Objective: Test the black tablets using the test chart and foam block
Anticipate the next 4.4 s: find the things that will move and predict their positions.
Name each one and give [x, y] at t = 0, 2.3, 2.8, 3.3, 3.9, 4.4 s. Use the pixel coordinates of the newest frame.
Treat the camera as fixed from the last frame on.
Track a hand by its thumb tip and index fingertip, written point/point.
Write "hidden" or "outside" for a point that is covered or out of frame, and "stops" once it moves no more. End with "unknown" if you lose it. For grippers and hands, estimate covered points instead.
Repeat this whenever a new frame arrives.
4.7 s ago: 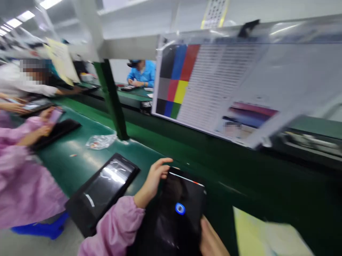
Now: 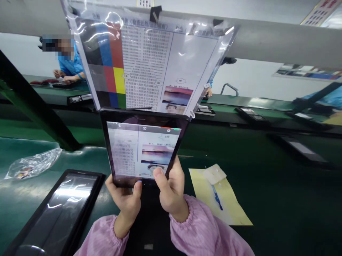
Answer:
black tablet: [142, 149] [162, 160] [145, 205] stops
white foam block: [215, 174] [215, 174] [208, 175] [213, 175] [206, 169] [173, 162]
right hand: [156, 166]/[154, 152] [165, 176]/[170, 181] [200, 171]/[211, 165] [205, 171]/[220, 166] [193, 172]/[210, 161] [173, 167]/[169, 161]

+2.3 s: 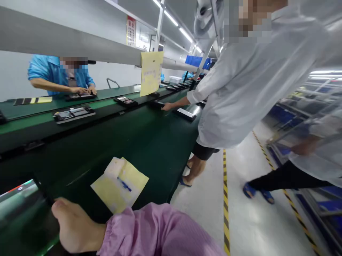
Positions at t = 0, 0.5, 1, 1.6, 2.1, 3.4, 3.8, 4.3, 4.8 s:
black tablet: [19, 213] outside outside outside outside outside outside outside outside
white foam block: [115, 168] [105, 166] [113, 161] [96, 166] [29, 206] [22, 213] [22, 213] [23, 214] [20, 215]
right hand: [42, 225]/[54, 222] [94, 171]/[106, 155] [103, 165]/[116, 149] [83, 180]/[99, 154] [39, 208]/[12, 214] [33, 213]/outside [31, 215]/outside [30, 215]/outside [31, 215]/outside

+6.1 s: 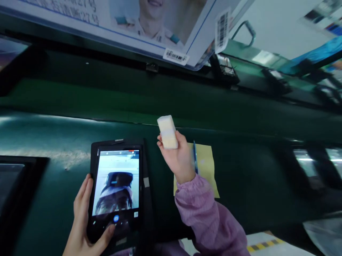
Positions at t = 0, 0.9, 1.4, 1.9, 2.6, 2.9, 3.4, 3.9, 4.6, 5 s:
white foam block: [168, 132] [148, 136] [141, 142] [141, 141] stops
right hand: [172, 129]/[168, 127] [144, 147]/[158, 128] [140, 149]/[148, 133] [140, 150]/[149, 133] [138, 151]/[149, 134] [137, 151]/[148, 134] [137, 150]/[147, 135] [136, 150]/[148, 135] stops

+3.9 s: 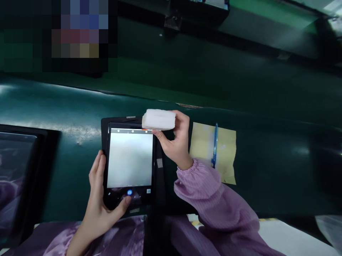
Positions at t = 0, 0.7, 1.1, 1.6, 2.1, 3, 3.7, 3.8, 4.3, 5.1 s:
white foam block: [159, 119] [160, 118] [160, 118] [159, 118] [159, 118] [183, 139] [196, 140] stops
right hand: [152, 131]/[167, 112] [153, 129]/[169, 112] [153, 129]/[170, 111] [153, 129]/[169, 113] [152, 130]/[169, 112] [174, 137]/[175, 116] [154, 145]/[148, 142] [160, 144]/[151, 140] [156, 140]/[149, 124] [153, 142]/[147, 124]

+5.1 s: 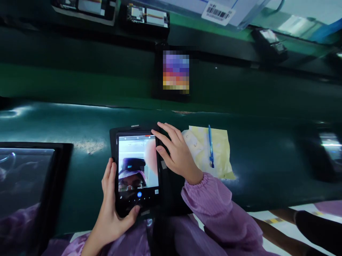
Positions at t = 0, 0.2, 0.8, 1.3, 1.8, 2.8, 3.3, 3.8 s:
right hand: [156, 146]/[150, 131] [157, 149]/[151, 146] [156, 146]/[147, 137] [156, 148]/[149, 147] [158, 149]/[148, 145] [169, 131]/[165, 110] [158, 140]/[151, 129] [155, 150]/[150, 148]

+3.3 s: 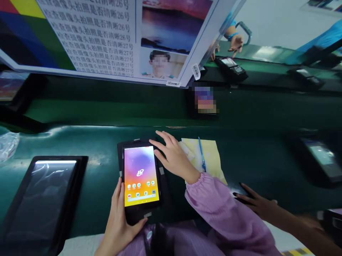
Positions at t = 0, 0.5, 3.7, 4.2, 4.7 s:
black tablet: [141, 176] [141, 176] hidden [197, 86] [197, 86]
black tray with tape marks: [163, 178] [163, 178] hidden [199, 103] [199, 103]
black tablet in a tray: [205, 100] [205, 100] [240, 100] [241, 101] hidden
right hand: [154, 150]/[149, 142] [151, 157]/[148, 157] [251, 114]/[252, 112] [253, 114]/[254, 112] unknown

